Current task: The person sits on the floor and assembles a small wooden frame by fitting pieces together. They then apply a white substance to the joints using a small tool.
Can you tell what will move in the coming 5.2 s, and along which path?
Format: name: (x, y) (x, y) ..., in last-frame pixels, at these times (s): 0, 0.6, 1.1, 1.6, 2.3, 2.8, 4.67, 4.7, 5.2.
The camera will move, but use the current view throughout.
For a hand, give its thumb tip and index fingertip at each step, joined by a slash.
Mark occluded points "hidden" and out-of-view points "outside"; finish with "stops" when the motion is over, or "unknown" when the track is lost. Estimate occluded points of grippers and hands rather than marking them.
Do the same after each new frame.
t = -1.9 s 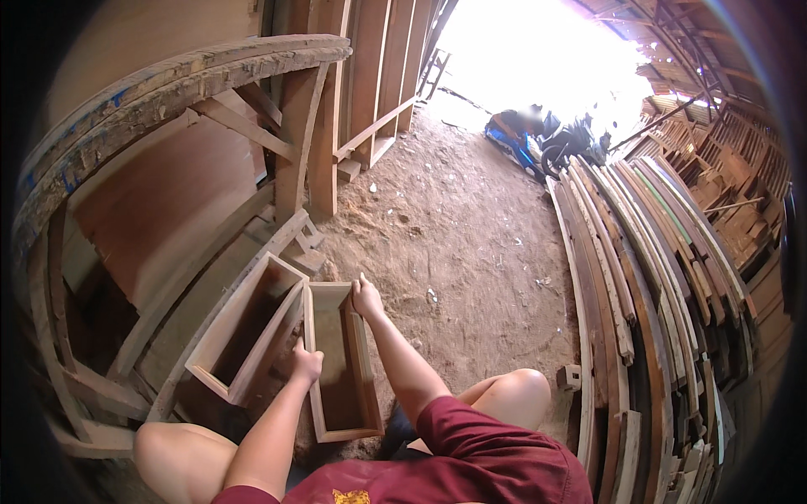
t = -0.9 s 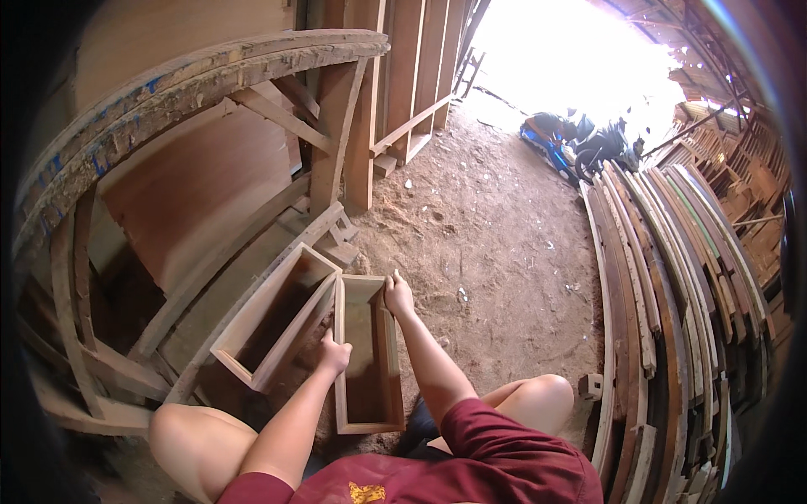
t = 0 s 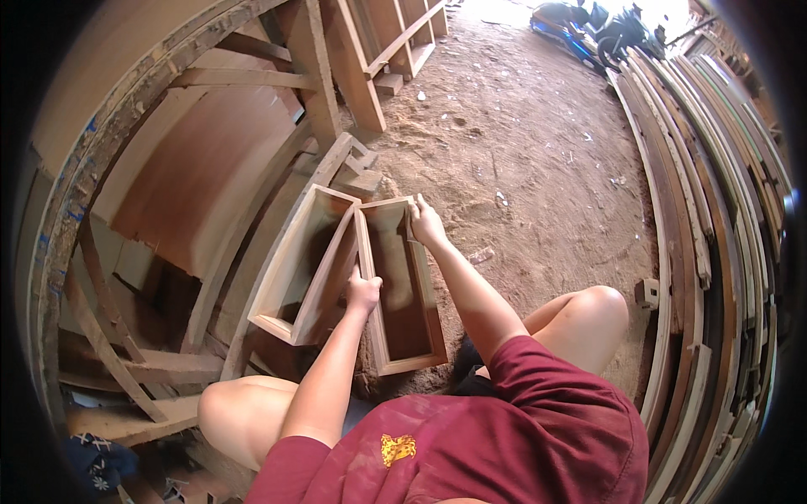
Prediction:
small sandpaper block: (414, 210) (421, 206) (427, 201) (431, 206) (456, 277) (462, 258) (414, 215) (417, 218) (410, 214)
right hand: (411, 203)/(419, 195) (416, 198)/(423, 187) (422, 191)/(430, 181) (424, 196)/(437, 180) (448, 265)/(460, 255) (458, 237)/(453, 236) (416, 197)/(420, 198) (416, 200)/(420, 201) (408, 197)/(428, 193)

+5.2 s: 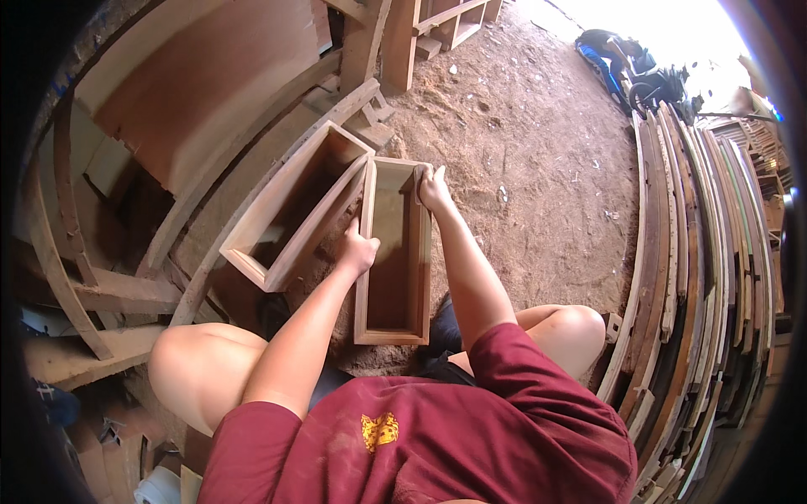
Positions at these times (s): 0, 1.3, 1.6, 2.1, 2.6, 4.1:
small sandpaper block: (422, 181) (433, 187) (439, 181) (444, 196) (460, 171) (464, 190)
right hand: (428, 163)/(446, 167) (436, 173)/(428, 181) (444, 164)/(436, 174) (448, 199)/(452, 192) (472, 167)/(468, 164) (459, 194)/(465, 178)

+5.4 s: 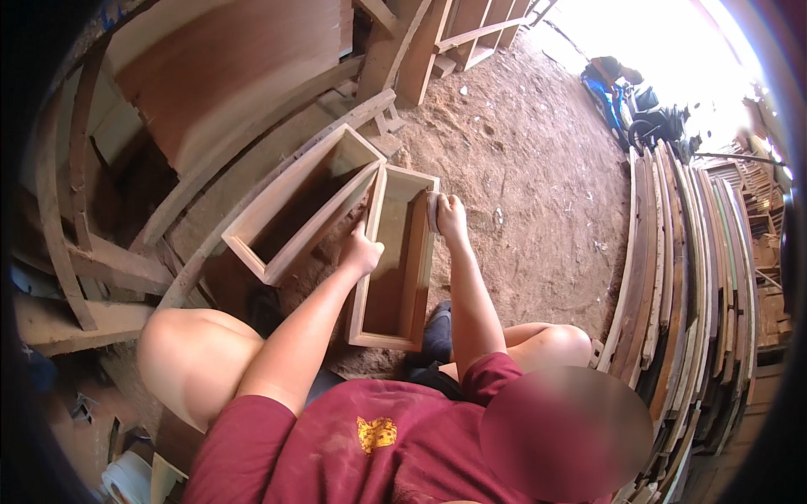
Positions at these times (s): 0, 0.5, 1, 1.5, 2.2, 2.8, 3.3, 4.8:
small sandpaper block: (434, 210) (429, 191) (428, 201) (428, 208) (436, 194) (431, 195) (429, 206) (423, 222)
right hand: (441, 194)/(442, 205) (433, 172)/(436, 183) (432, 183)/(434, 195) (432, 187)/(436, 198) (437, 176)/(441, 183) (432, 179)/(436, 184) (431, 189)/(433, 196) (421, 208)/(426, 214)

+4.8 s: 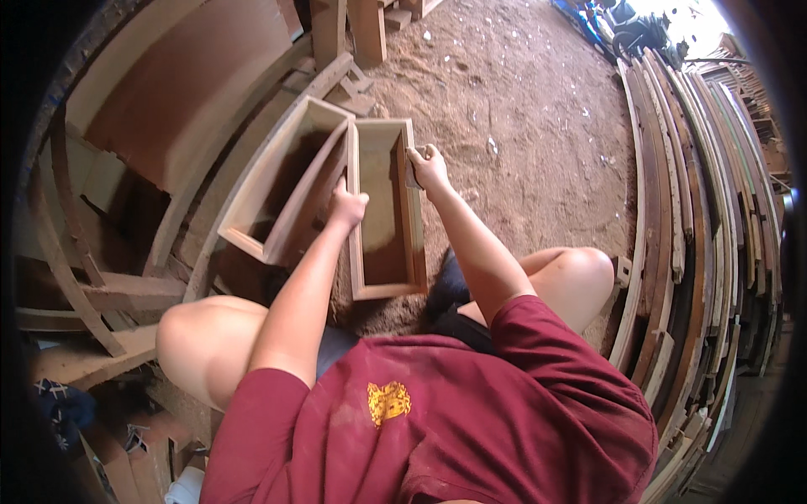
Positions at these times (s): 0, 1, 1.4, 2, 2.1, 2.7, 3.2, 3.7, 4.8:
rectangular wooden drawer box: (385, 209) (387, 209) (388, 208) (392, 209) (389, 209) (390, 207) (389, 208) (391, 205) (388, 192)
small sandpaper block: (415, 166) (434, 276) (426, 250) (427, 154) (424, 151) (423, 131) (429, 188) (438, 249) (479, 212)
left hand: (361, 196)/(348, 178) (364, 195)/(345, 174) (363, 196)/(344, 178) (368, 199)/(351, 179) (363, 199)/(346, 179) (366, 200)/(348, 180) (367, 197)/(345, 178) (367, 194)/(346, 173) (369, 195)/(361, 198)
right hand: (408, 152)/(416, 158) (427, 258)/(430, 264) (424, 231)/(425, 233) (425, 129)/(423, 144) (421, 123)/(412, 140) (416, 112)/(430, 120) (420, 175)/(433, 179) (428, 238)/(443, 237) (484, 182)/(475, 191)

